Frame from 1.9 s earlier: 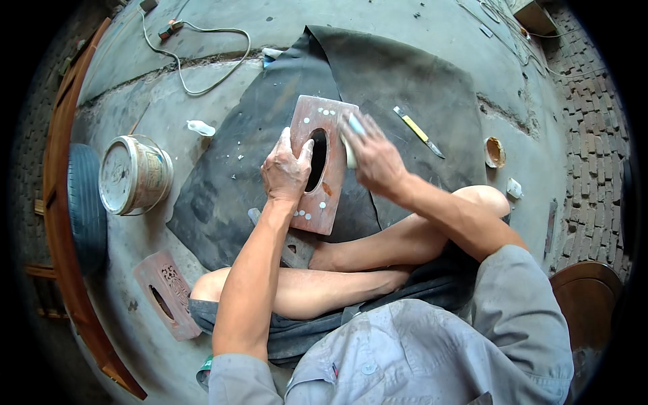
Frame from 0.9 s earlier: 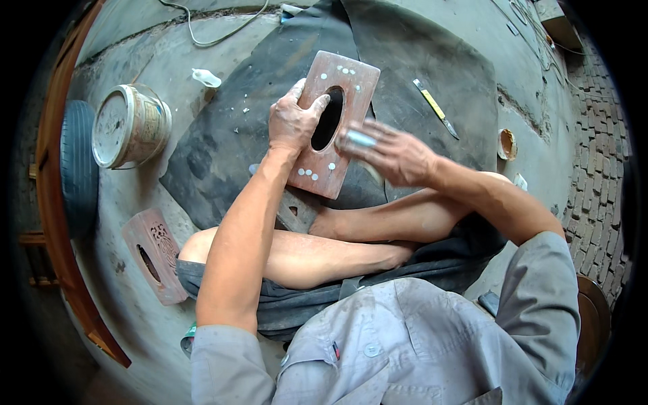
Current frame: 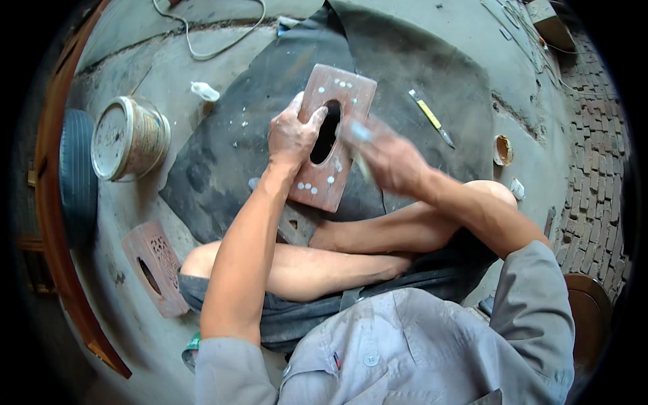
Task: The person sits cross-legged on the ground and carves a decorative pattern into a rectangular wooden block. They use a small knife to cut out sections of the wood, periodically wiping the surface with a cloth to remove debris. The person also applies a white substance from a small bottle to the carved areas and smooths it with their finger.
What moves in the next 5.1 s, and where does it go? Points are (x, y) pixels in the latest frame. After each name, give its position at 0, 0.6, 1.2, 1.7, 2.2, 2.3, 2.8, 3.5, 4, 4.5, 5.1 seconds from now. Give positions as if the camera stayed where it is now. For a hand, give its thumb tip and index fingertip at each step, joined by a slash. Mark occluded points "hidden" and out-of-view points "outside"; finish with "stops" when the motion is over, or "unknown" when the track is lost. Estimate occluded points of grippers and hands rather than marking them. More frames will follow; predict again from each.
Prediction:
wooden tissue box with white dot inlays: (328, 137) (325, 139) (322, 139) (322, 143) (331, 137) (334, 136) (340, 138) (337, 130) (329, 123) (323, 125) (323, 126)
folded piece of sandpaper: (360, 145) (363, 109) (355, 127) (301, 35) (419, 79) (420, 87) (297, 44) (383, 139) stops
yellow-handled carving knife: (430, 116) (430, 116) (430, 116) (430, 116) (430, 116) (430, 116) (427, 114) (423, 112) (426, 94) (374, 175) (369, 173)
left hand: (324, 109)/(307, 95) (320, 113)/(299, 98) (319, 113)/(297, 98) (318, 113)/(300, 99) (322, 109)/(305, 97) (326, 109)/(307, 96) (331, 111)/(306, 93) (319, 111)/(297, 93) (313, 107)/(280, 93) (309, 104)/(273, 89) (309, 104)/(272, 90)
right hand: (368, 160)/(346, 136) (360, 129)/(353, 93) (359, 143)/(354, 104) (303, 53)/(315, 20) (424, 84)/(430, 60) (425, 88)/(430, 62) (320, 47)/(315, 16) (415, 123)/(420, 102) (425, 101)/(427, 93) (377, 188)/(362, 160) (374, 186)/(359, 161)

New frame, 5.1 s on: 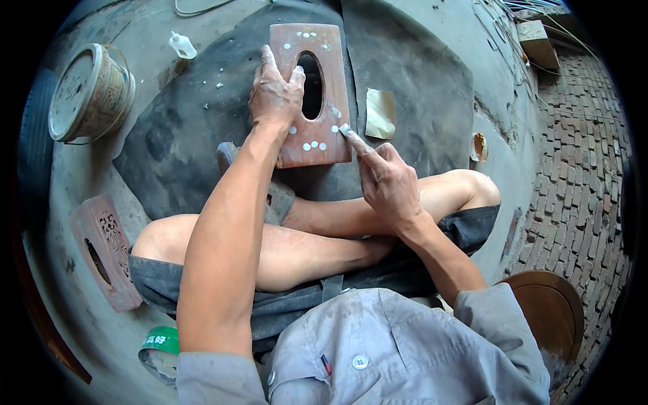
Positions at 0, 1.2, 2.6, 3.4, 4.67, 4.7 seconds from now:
wooden tissue box with white dot inlays: (310, 94) (302, 97) (297, 96) stops
yellow-handled carving knife: (362, 146) (364, 137) (355, 140) (348, 138) (340, 133) (338, 131)
left hand: (300, 68)/(260, 50) (291, 73)/(266, 44) (285, 75)/(268, 45) stops
right hand: (363, 162)/(351, 132) (366, 152)/(344, 126) (361, 156)/(338, 126) (351, 157)/(331, 127) (343, 153)/(324, 123) (343, 154)/(324, 123)

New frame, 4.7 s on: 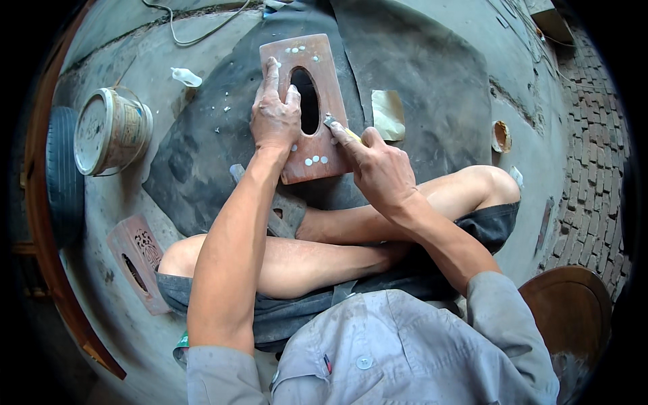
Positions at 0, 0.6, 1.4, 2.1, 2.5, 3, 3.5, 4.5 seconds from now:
yellow-handled carving knife: (352, 136) (352, 138) (348, 131) (359, 133) (360, 131) (376, 148) (365, 138) (367, 142)
right hand: (360, 157)/(337, 129) (357, 159)/(335, 129) (354, 152)/(332, 125) (367, 151)/(341, 123) (367, 148)/(340, 121) (381, 159)/(357, 129) (375, 156)/(348, 130) (373, 157)/(347, 132)

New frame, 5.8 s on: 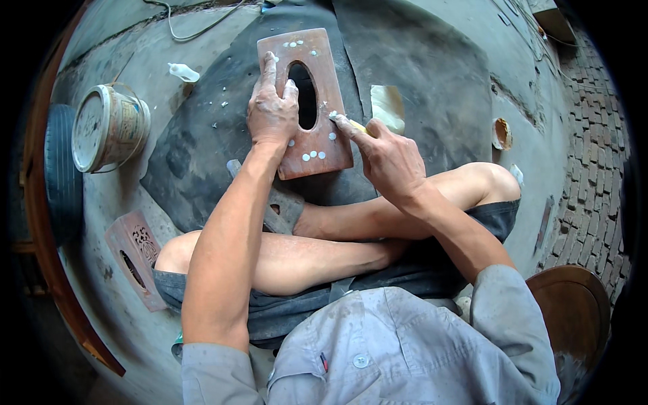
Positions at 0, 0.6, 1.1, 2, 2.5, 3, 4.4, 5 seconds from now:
folded piece of sandpaper: (387, 109) (387, 109) (387, 109) (387, 109) (387, 109) (387, 109) (386, 111) (381, 165)
yellow-handled carving knife: (357, 127) (353, 127) (354, 129) (346, 126) (349, 126) (351, 131) (429, 96) (429, 96)
left hand: (291, 83)/(269, 57) (289, 82)/(267, 59) (291, 82)/(268, 58) (288, 83)/(267, 54) (290, 82)/(269, 55) (290, 82)/(268, 58) (290, 82)/(268, 55) (374, 114)/(355, 107)
right hand: (368, 149)/(341, 121) (365, 146)/(337, 119) (362, 149)/(336, 120) (355, 147)/(331, 118) (357, 147)/(332, 117) (357, 150)/(332, 121) (383, 110)/(400, 97) (391, 129)/(387, 134)

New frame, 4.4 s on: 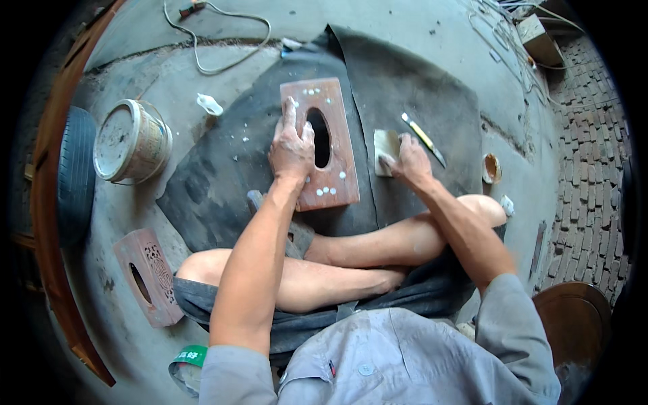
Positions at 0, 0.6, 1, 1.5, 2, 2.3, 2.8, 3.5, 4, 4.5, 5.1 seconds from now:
folded piece of sandpaper: (387, 153) (383, 199) (382, 191) (378, 210) (368, 190) (349, 177) (343, 175) (344, 186) (343, 175) (350, 178) (344, 162)
left hand: (306, 125)/(287, 98) (377, 155)/(361, 149) (362, 178)/(364, 177) (365, 191)/(357, 173) (296, 120)/(261, 106) (306, 129)/(268, 112) (305, 130)/(267, 112) (304, 131)/(266, 113) (304, 128)/(265, 114) (302, 120)/(273, 112) (299, 119)/(276, 111)
right hand: (384, 152)/(399, 140) (391, 168)/(388, 172) (392, 195)/(396, 157) (374, 215)/(368, 179) (369, 199)/(363, 161) (357, 186)/(348, 146) (351, 184)/(345, 144) (347, 187)/(344, 148) (352, 185)/(352, 148) (363, 186)/(346, 153) (350, 159)/(332, 151)

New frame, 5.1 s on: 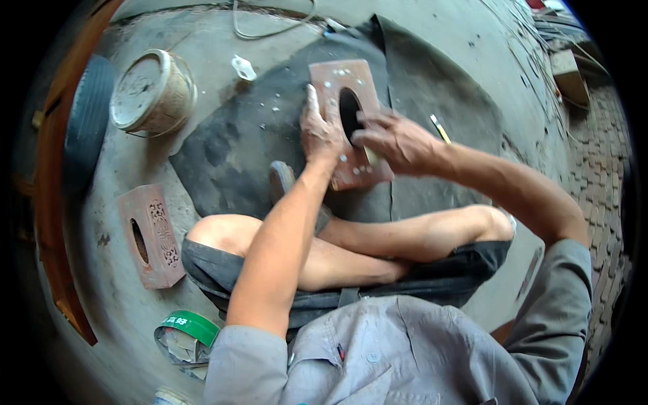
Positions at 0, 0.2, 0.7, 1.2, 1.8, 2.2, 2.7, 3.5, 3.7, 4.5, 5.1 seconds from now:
folded piece of sandpaper: (372, 150) (364, 159) (330, 110) (328, 108) (337, 83) (347, 100) (365, 142) (354, 162) (349, 162) (386, 205) (409, 194)
left hand: (332, 100)/(309, 87) (326, 99)/(306, 90) (322, 102)/(316, 91) (323, 104)/(312, 92) (329, 101)/(307, 91) (328, 101)/(306, 91) (325, 100)/(308, 92) (316, 102)/(305, 96) (317, 100)/(306, 92) (389, 194)/(388, 183) (390, 191)/(398, 183)
right hand: (377, 148)/(360, 137) (367, 167)/(356, 140) (336, 127)/(339, 104) (330, 124)/(339, 101) (339, 87)/(337, 88) (349, 101)/(345, 96) (378, 156)/(376, 149) (357, 167)/(354, 148) (351, 172)/(354, 150) (391, 210)/(387, 175) (422, 190)/(412, 186)

